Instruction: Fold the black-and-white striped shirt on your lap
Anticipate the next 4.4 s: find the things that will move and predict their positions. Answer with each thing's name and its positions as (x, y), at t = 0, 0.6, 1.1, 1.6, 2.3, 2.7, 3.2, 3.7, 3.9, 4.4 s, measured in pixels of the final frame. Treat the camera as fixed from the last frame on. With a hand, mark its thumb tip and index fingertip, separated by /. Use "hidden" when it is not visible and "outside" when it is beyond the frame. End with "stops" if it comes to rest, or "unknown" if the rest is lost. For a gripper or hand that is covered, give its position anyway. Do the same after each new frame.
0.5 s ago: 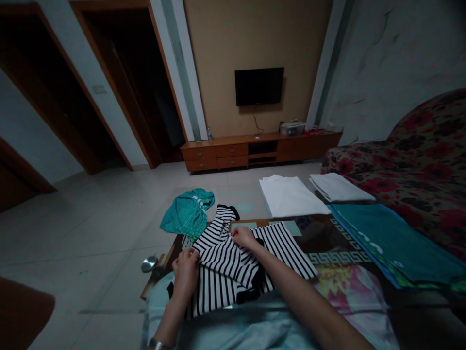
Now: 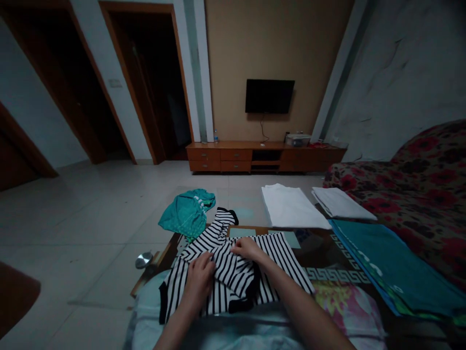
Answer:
black-and-white striped shirt: (232, 272) (220, 271) (214, 275) (207, 301) (228, 288) (230, 288) (233, 285) (237, 282) stops
left hand: (203, 274)/(213, 268) (208, 279)/(217, 269) (220, 287)/(221, 266) (222, 287)/(222, 267) (194, 288)/(203, 272) (196, 285)/(205, 276) (213, 284)/(215, 271) (223, 298)/(223, 279) (224, 293)/(221, 271) (220, 314)/(227, 279)
right hand: (233, 249)/(237, 254) (226, 225)/(227, 224) (213, 213)/(212, 211) (214, 247)/(213, 250) (220, 265)/(216, 255) (263, 271)/(258, 272) (245, 278)/(236, 265) (246, 264)/(242, 261) (238, 288)/(231, 265) (253, 243)/(247, 243)

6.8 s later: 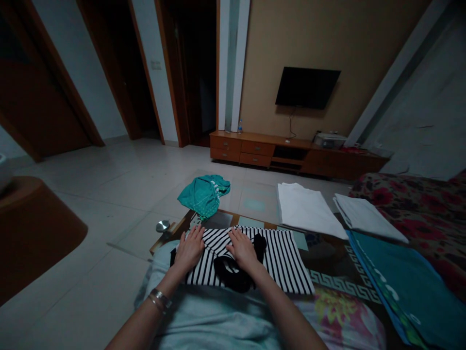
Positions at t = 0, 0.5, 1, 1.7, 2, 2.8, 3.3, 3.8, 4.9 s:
black-and-white striped shirt: (240, 259) (240, 259) (240, 259) (232, 256) (223, 257) (188, 257) (190, 254) (201, 251) (204, 246)
left hand: (201, 241)/(206, 229) (208, 236)/(214, 227) (244, 265)/(251, 252) (243, 250)/(245, 240) (242, 253)/(245, 240) unknown
right hand: (229, 247)/(228, 233) (244, 242)/(243, 235) (285, 248)/(287, 240) (291, 262)/(290, 258) (280, 238)/(272, 239) (177, 237)/(181, 228) (193, 232)/(193, 227) (216, 247)/(209, 238) (222, 247)/(226, 240)

